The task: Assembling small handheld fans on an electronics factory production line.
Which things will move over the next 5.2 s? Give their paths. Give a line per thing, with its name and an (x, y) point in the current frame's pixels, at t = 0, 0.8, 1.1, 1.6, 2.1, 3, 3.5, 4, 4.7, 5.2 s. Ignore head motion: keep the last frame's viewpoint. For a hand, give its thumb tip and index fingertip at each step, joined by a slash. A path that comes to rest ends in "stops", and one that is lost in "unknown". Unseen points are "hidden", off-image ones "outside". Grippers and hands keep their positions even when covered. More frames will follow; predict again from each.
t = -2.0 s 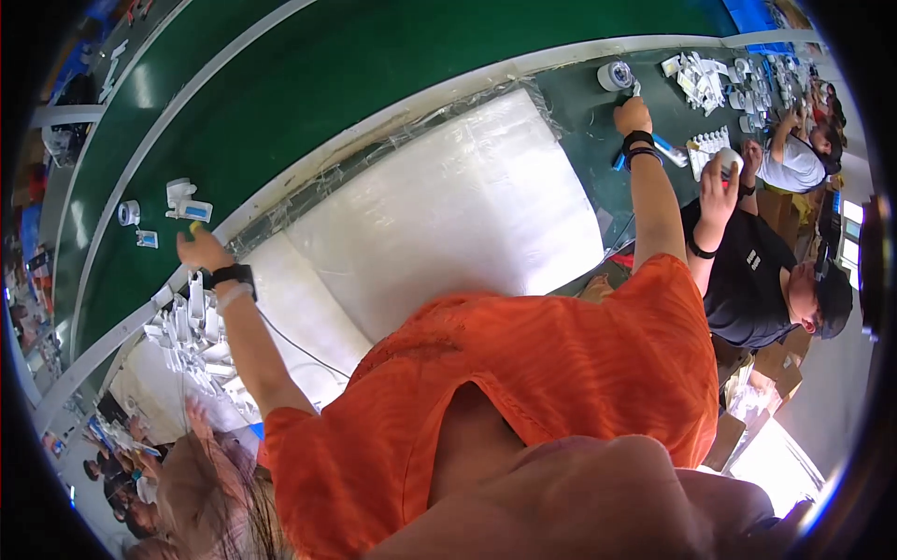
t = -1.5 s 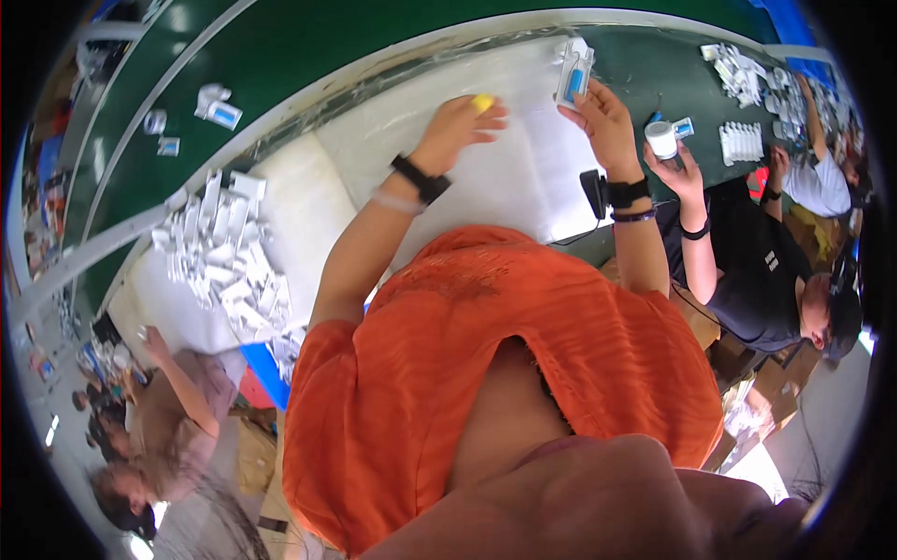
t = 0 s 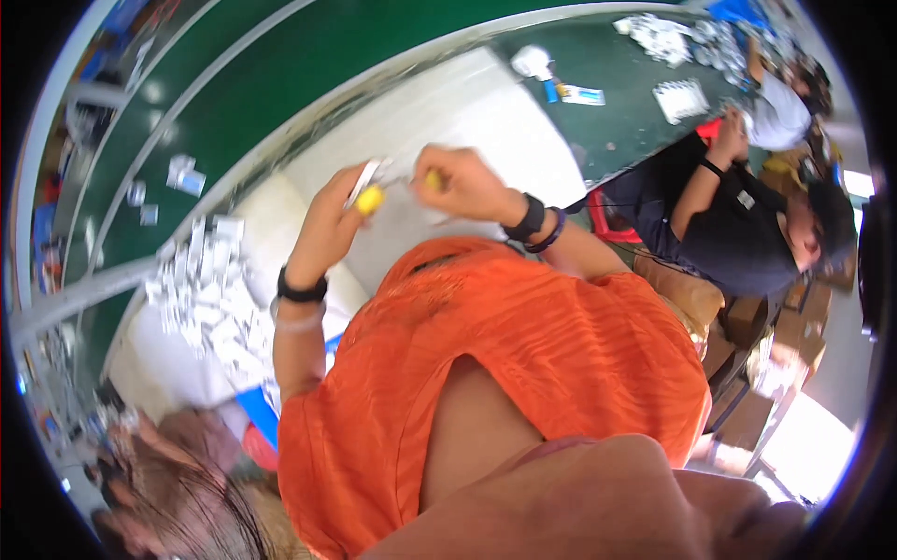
white mini fan with blue battery: (373, 179) (329, 205) (321, 221) (310, 236) (290, 250) (273, 184) (167, 233) stops
white mini fan with blue battery: (547, 74) (547, 74) (547, 74) (547, 74) (547, 74) (547, 74) (547, 74) (529, 65) (375, 186) (318, 250)
left hand: (368, 196)/(378, 160) (393, 186)/(401, 161) (400, 196)/(405, 165) (403, 201)/(406, 166) (405, 195)/(403, 168) (308, 152)/(331, 150) (228, 193)/(221, 182) (338, 183)/(343, 166) (411, 196)/(407, 171) (384, 177)/(400, 172)
right hand: (418, 190)/(423, 182) (420, 180)/(415, 170) (421, 184)/(413, 175) (425, 184)/(415, 176) (419, 182)/(411, 177) (421, 157)/(413, 138) (540, 112)/(538, 98) (560, 84)/(563, 72) (433, 191)/(428, 174) (431, 197)/(431, 203)

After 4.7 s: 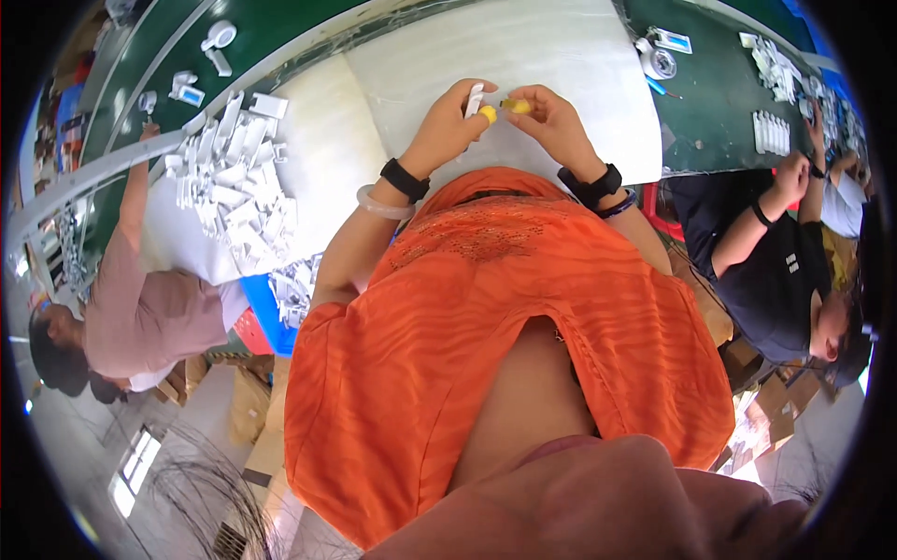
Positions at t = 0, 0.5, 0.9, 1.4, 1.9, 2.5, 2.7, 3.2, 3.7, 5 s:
white mini fan with blue battery: (479, 102) (476, 133) (456, 98) (468, 107) (466, 117) (463, 119) (457, 125) (451, 128) (423, 57) (225, 45)
white mini fan with blue battery: (662, 55) (662, 55) (662, 55) (662, 55) (662, 55) (662, 55) (662, 55) (662, 55) (662, 55) (534, 109)
left hand: (488, 118)/(490, 89) (471, 90)/(487, 90) (470, 97)/(478, 81) (486, 117)/(499, 89) (490, 130)/(501, 93) (491, 133)/(498, 105) (500, 127)/(505, 101) (495, 115)/(511, 94) (394, 38)/(415, 41) (507, 109)/(515, 72)
right hand: (513, 119)/(511, 100) (521, 129)/(517, 134) (512, 104)/(523, 97) (517, 112)/(516, 101) (517, 119)/(517, 109) (515, 119)/(515, 109) (517, 117)/(517, 108) (514, 120)/(514, 112) (577, 66)/(584, 51) (558, 80)/(544, 92)

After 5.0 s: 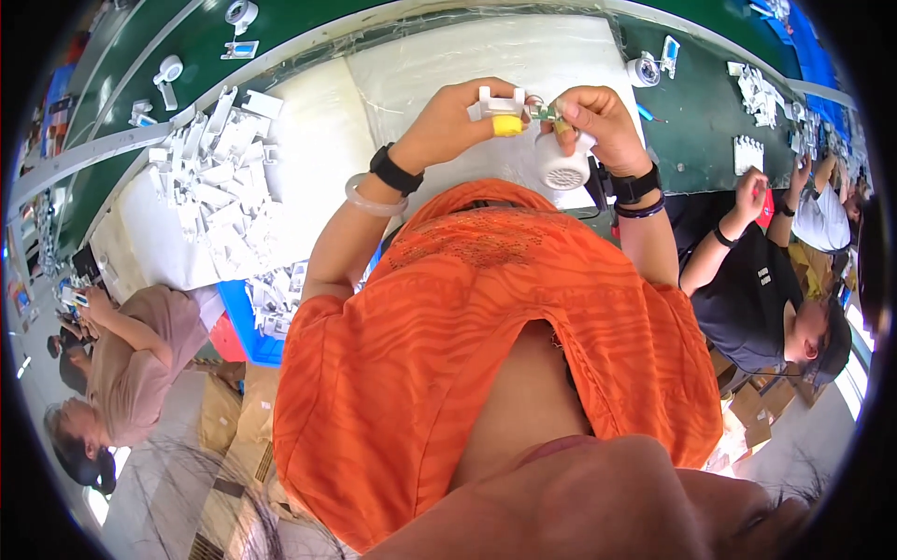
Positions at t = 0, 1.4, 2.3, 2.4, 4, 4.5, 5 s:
white mini fan with blue battery: (533, 129) (490, 129) (496, 129) (496, 129) hidden hidden hidden
white mini fan with blue battery: (652, 64) (652, 64) (652, 64) (652, 64) (648, 66) (542, 114) (490, 116)
left hand: (516, 128)/(526, 93) (478, 132)/(509, 109) (502, 148)/(504, 117) (502, 148)/(504, 117) (384, 74)/(393, 67) (501, 106)/(497, 66) (481, 102)/(477, 73)
right hand: (568, 105)/(553, 114) (523, 140)/(524, 130) (520, 136)/(522, 128) (520, 136)/(522, 128) (659, 52)/(652, 51) (562, 92)/(560, 108) (531, 113)/(519, 111)

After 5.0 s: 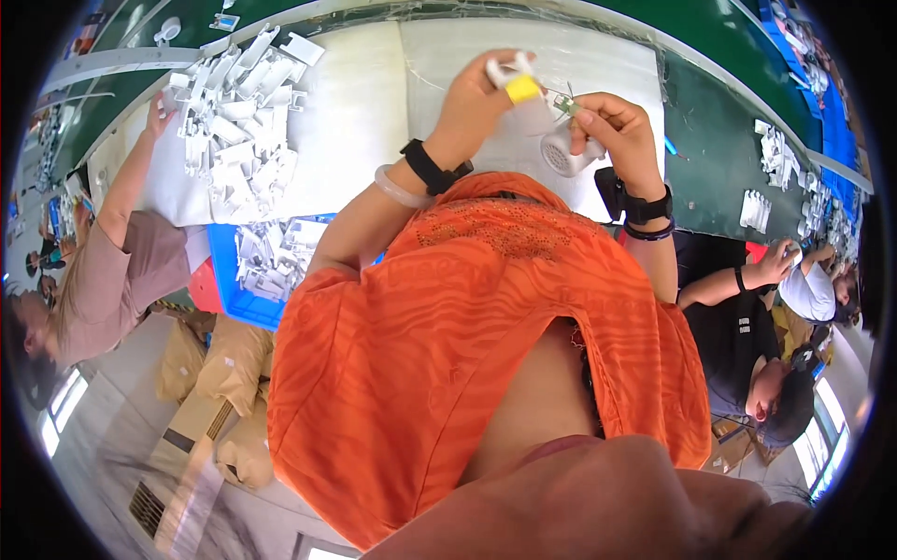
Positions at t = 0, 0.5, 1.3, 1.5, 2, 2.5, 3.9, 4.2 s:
white mini fan with blue battery: (541, 109) (536, 115) (550, 100) (552, 104) (556, 107) (557, 104) outside outside
left hand: (536, 94)/(537, 66) (541, 134)/(551, 105) (536, 102)/(558, 94) (539, 110)/(564, 97) (535, 117)/(565, 96) (550, 121)/(571, 93) outside outside
right hand: (580, 116)/(567, 112) (577, 117)/(581, 110) (574, 118)/(577, 107) (570, 119)/(571, 106) (571, 123)/(574, 112) (571, 122)/(575, 112) (594, 162)/(596, 149) (624, 165)/(626, 160)

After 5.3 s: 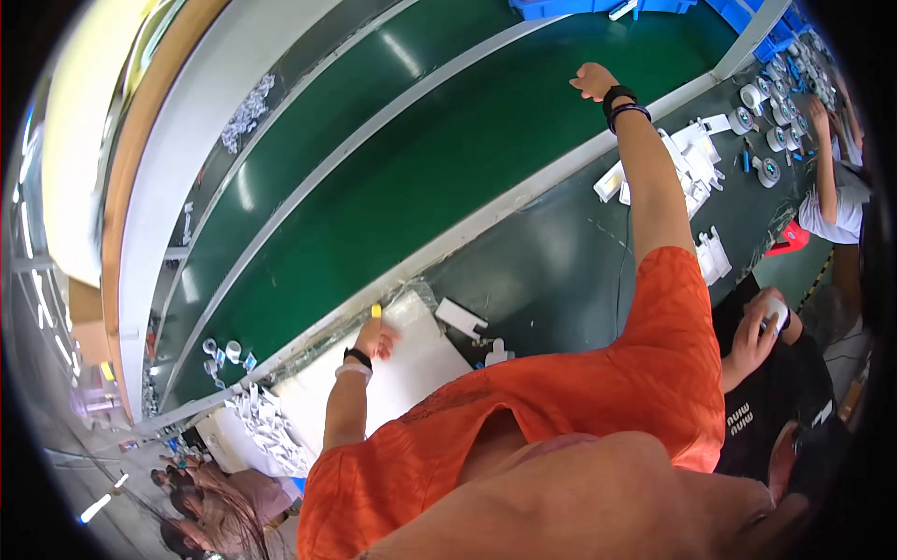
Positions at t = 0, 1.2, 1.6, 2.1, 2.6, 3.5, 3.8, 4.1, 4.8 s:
white mini fan with teal battery: (622, 10) (619, 9) (621, 11) (621, 11) (587, 56) (411, 297) (397, 370) (385, 404) (383, 411)
left hand: (374, 310)/(393, 340) (370, 327)/(386, 356) (366, 321)/(388, 350) (361, 335)/(383, 364) (362, 331)/(384, 360) (360, 280)/(418, 264) (329, 337)/(373, 323) (325, 371)/(361, 362) (330, 396)/(350, 380)
right hand: (570, 84)/(578, 78) (617, 3)/(620, 9) (619, 29)/(627, 27) (611, 8)/(621, 10) outside (435, 331)/(415, 311) (438, 403)/(415, 383) (420, 439)/(399, 418) (401, 427)/(401, 411)

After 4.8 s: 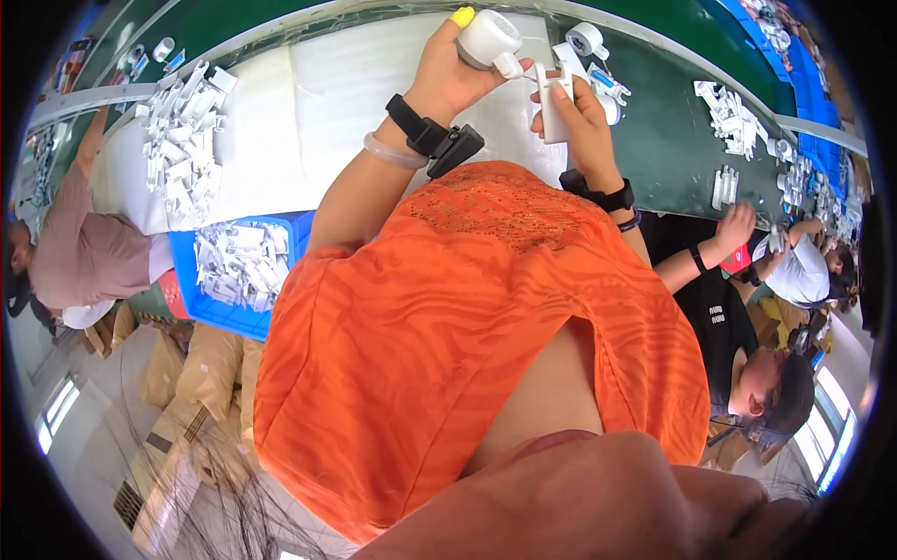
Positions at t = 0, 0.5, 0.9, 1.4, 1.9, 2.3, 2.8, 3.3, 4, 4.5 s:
white mini fan with teal battery: (520, 69) (547, 70) (551, 69) (550, 72) (551, 73) (548, 78) (548, 84) (556, 100) (571, 138) (543, 92)
left hand: (462, 12)/(492, 17) (501, 28)/(521, 29) (516, 27)/(531, 30) (513, 30)/(527, 32) (515, 33)/(525, 32) (513, 35)/(522, 39) (512, 37)/(522, 38) (521, 63)/(533, 57) (479, 31)/(554, 34) (519, 56)/(552, 71)
right hand: (558, 88)/(543, 80) (580, 95)/(558, 96) (578, 99)/(559, 101) (580, 100)/(562, 100) (580, 102)/(565, 102) (580, 105)/(565, 102) (578, 107)/(562, 101) (597, 129)/(581, 113) (641, 195)/(611, 155) (539, 108)/(568, 56)

